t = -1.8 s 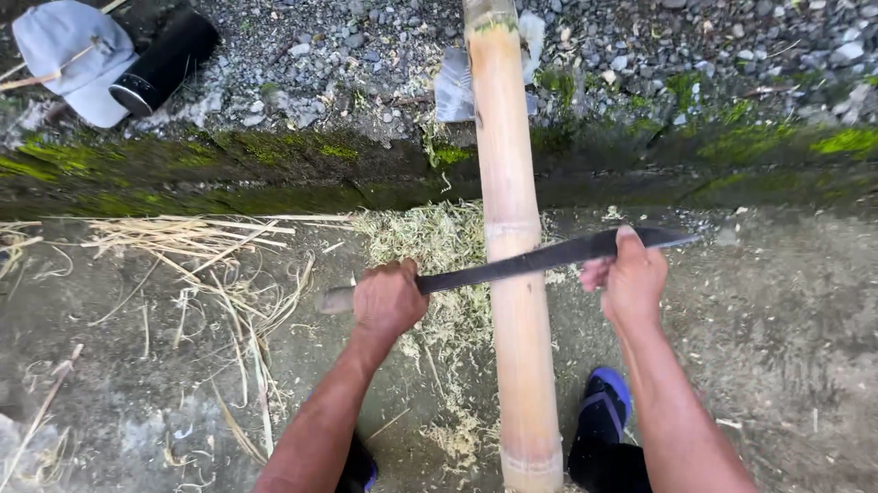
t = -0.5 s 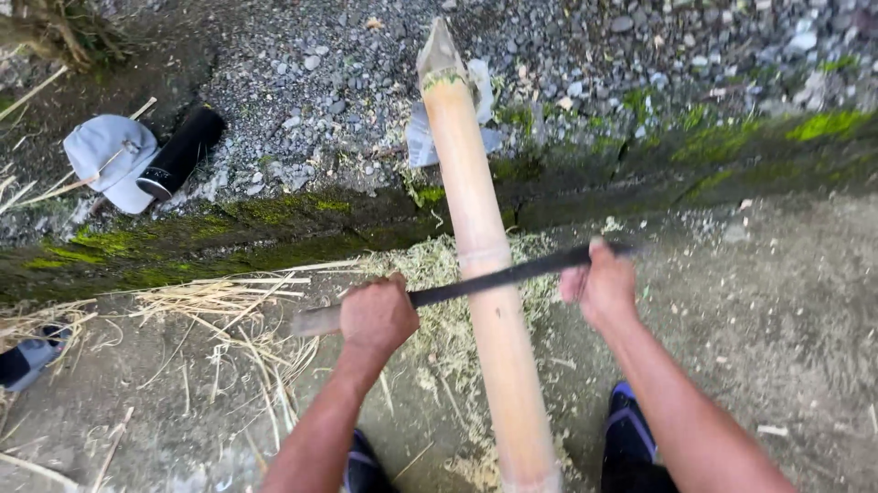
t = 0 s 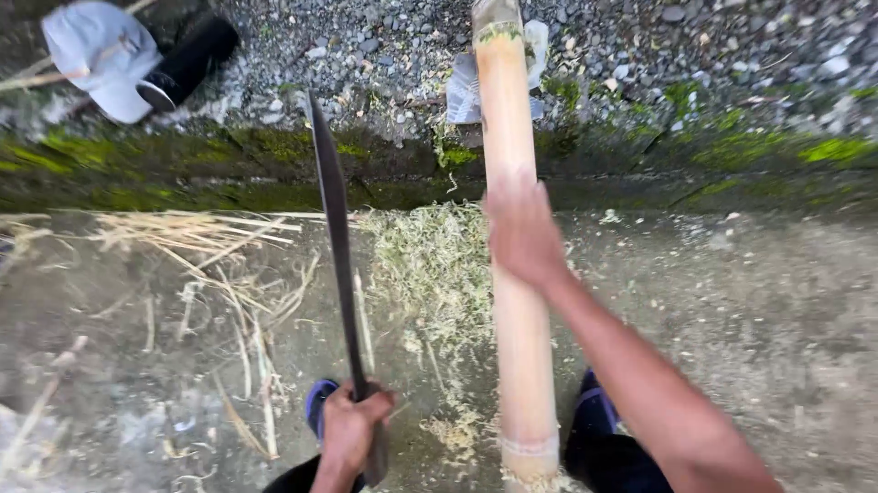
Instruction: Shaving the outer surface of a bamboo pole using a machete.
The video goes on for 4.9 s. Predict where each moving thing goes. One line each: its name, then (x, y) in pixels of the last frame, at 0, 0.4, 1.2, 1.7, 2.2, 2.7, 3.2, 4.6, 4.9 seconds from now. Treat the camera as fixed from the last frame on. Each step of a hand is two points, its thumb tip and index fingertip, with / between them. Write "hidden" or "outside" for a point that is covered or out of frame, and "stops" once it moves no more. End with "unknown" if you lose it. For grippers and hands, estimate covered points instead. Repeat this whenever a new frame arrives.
machete with wooden handle: (346, 294) (365, 290) (407, 268) (367, 368) (409, 402) (433, 376) (452, 315) (439, 309) (430, 302)
thick pale bamboo pole: (517, 260) (517, 260) (517, 260) (517, 260) (517, 260) (510, 272) (505, 278) (499, 258) (492, 257)
left hand: (388, 396)/(381, 395) (388, 400)/(381, 398) (421, 385)/(405, 371) (414, 442)/(407, 440) (446, 470)/(437, 468) (482, 454)/(463, 438) (505, 389)/(479, 384) (493, 392)/(467, 386) (483, 387)/(455, 378)
right hand: (497, 222)/(487, 188) (480, 249)/(473, 219) (509, 439)/(554, 383) (608, 392)/(608, 374) (556, 394)/(568, 361) (500, 376)/(524, 328) (516, 379)/(523, 353) outside outside

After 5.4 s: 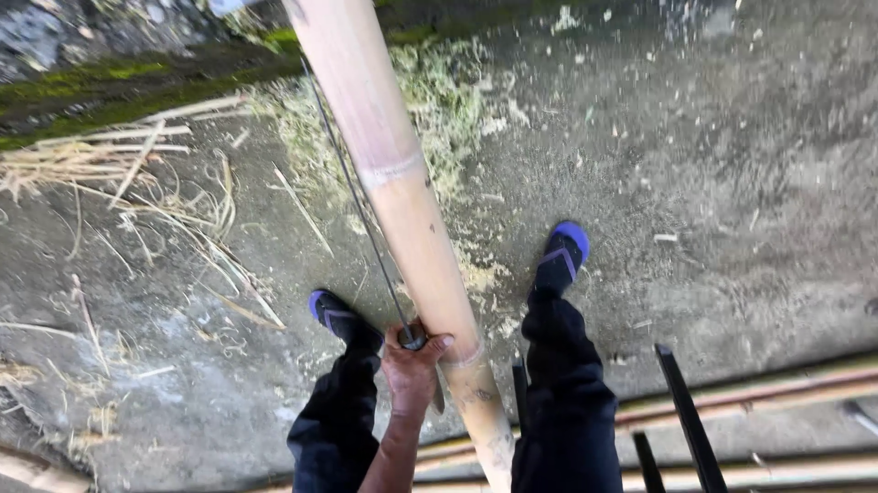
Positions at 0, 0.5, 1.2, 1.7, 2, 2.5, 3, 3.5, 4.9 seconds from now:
machete with wooden handle: (373, 246) (374, 242) (390, 253) (401, 337) (418, 352) (393, 363) (396, 357) (393, 354) (298, 301)
thick pale bamboo pole: (416, 240) (414, 234) (420, 241) (470, 238) (472, 241) (456, 242) (444, 231) (448, 212) (464, 205)
left hand: (450, 340)/(420, 327) (450, 334)/(425, 322) (459, 331)/(429, 320) (452, 421)/(441, 411) (459, 427)/(446, 422) (443, 434)/(433, 420) (446, 434)/(438, 421) (441, 424)/(435, 412) (379, 346)/(372, 330)

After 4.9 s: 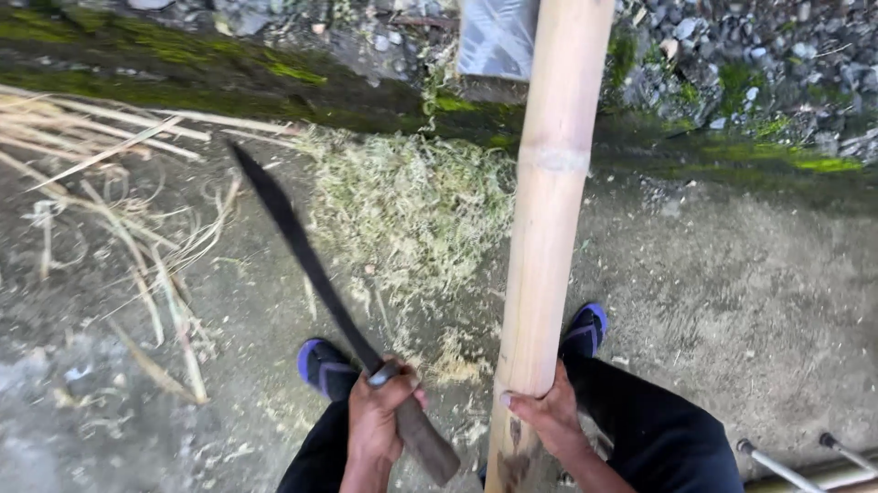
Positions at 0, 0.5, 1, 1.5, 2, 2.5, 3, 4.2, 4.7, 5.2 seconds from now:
machete with wooden handle: (333, 308) (330, 312) (368, 318) (414, 256) (404, 229) (452, 218) (460, 216) (498, 279) (558, 298) (549, 305)
thick pale bamboo pole: (540, 246) (552, 249) (561, 268) (561, 273) (550, 272) (548, 272) (569, 248) stops
left hand: (415, 371)/(404, 357) (424, 390)/(411, 372) (436, 394)/(424, 382) (441, 363)/(424, 346) (430, 339)/(416, 328) (439, 350)/(423, 332) (454, 343)/(438, 321) (502, 392)/(503, 380) (467, 353)/(461, 334) (476, 352)/(463, 334)
right hand: (508, 393)/(530, 349) (513, 381)/(536, 343) (517, 372)/(532, 328) (516, 351)/(530, 316) (509, 351)/(525, 317) (517, 367)/(542, 329) (609, 348)/(602, 321) (509, 318)/(509, 323) (737, 307)/(835, 273) (658, 278)/(659, 264)

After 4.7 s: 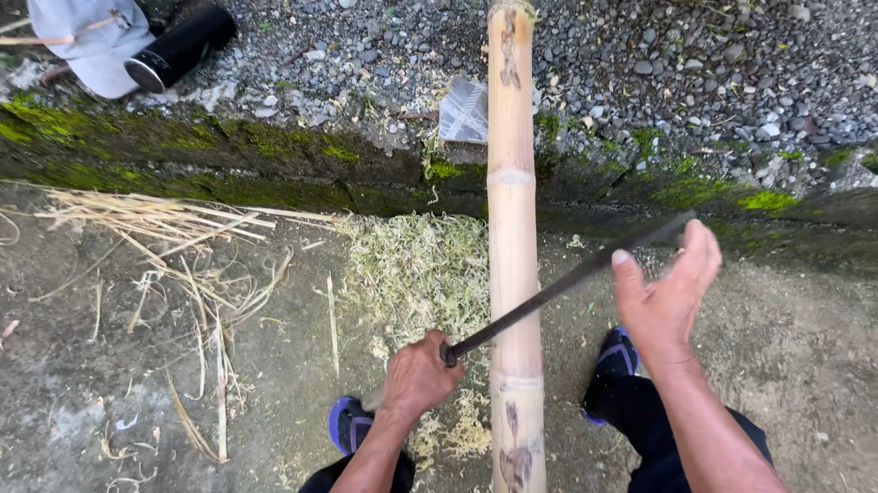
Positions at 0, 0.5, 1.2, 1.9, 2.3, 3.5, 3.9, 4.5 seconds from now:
machete with wooden handle: (521, 312) (510, 312) (475, 190) (474, 188) (473, 188) (480, 222) (477, 288) (485, 265)
left hand: (449, 364)/(444, 349) (453, 354)/(443, 344) (465, 197)/(435, 208) (463, 185)/(427, 208) (468, 192)/(438, 201) (475, 231)/(440, 241) (473, 294)/(437, 308) (472, 271)/(439, 287)
right hand: (615, 257)/(672, 222) (594, 281)/(596, 274) (559, 177)/(578, 165) (555, 191)/(574, 179) (554, 187)/(572, 182) (559, 219)/(578, 210) (554, 283)/(572, 281) (561, 269)/(583, 265)

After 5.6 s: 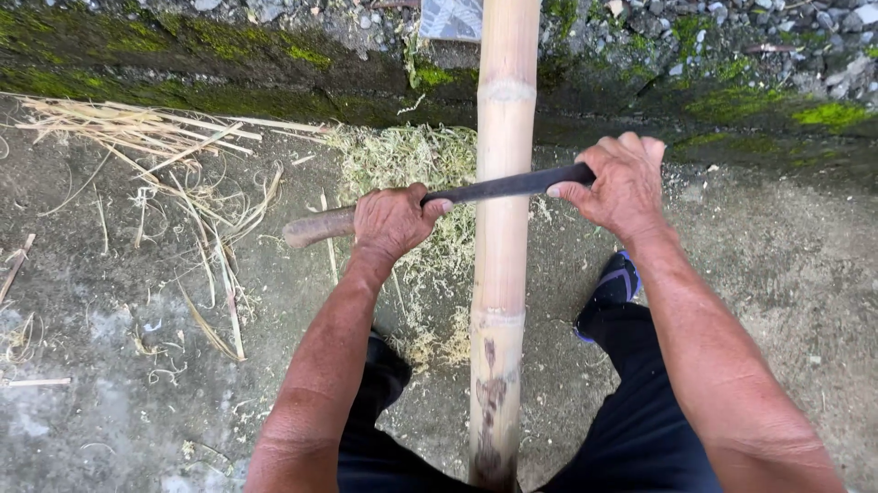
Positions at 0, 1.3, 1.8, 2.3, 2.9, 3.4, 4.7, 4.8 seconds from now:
machete with wooden handle: (469, 193) (473, 96) (468, 114) (461, 118) (460, 253) (465, 228) (469, 151) (466, 102)
left hand: (450, 203)/(419, 215) (452, 107)/(418, 117) (443, 134)/(409, 152) (441, 130)/(409, 144) (437, 261)/(409, 278) (439, 239)/(414, 255) (444, 166)/(410, 191) (451, 117)/(413, 138)
right hand: (551, 196)/(579, 174) (556, 96)/(581, 67) (548, 118)/(571, 104) (543, 108)/(569, 84) (530, 253)/(555, 234) (540, 230)/(565, 210) (545, 151)/(573, 132) (551, 105)/(580, 83)

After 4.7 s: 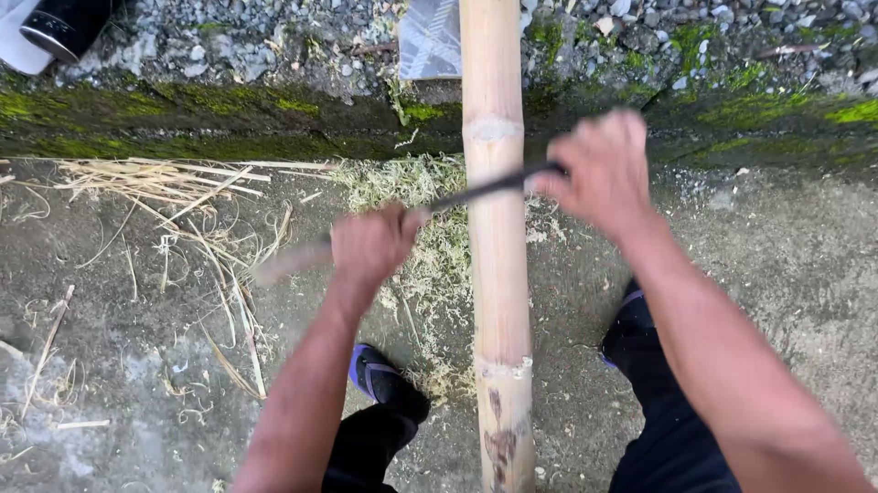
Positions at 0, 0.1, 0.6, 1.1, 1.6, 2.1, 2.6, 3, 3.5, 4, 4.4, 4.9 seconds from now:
machete with wooden handle: (450, 201) (442, 154) (440, 269) (449, 329) (435, 246) (444, 310) (444, 347) (457, 325) (473, 330) (471, 325) (461, 291) (464, 332)
left hand: (426, 218)/(396, 242) (428, 171)/(394, 191) (434, 277)/(399, 297) (439, 326)/(411, 342) (438, 254)/(403, 272) (446, 328)/(413, 348) (452, 348)/(415, 359) (450, 339)/(421, 351) (455, 343)/(434, 352) (451, 341)/(435, 347) (451, 307)/(425, 321) (457, 346)/(426, 366)
right hand: (526, 197)/(555, 174) (529, 150)/(558, 124) (531, 257)/(558, 243) (543, 326)/(566, 297) (536, 234)/(563, 216) (538, 325)/(565, 299) (544, 355)/(569, 332) (543, 352)/(576, 331) (542, 352)/(574, 328) (540, 350)/(569, 334) (548, 305)/(577, 283) (548, 347)/(574, 325)

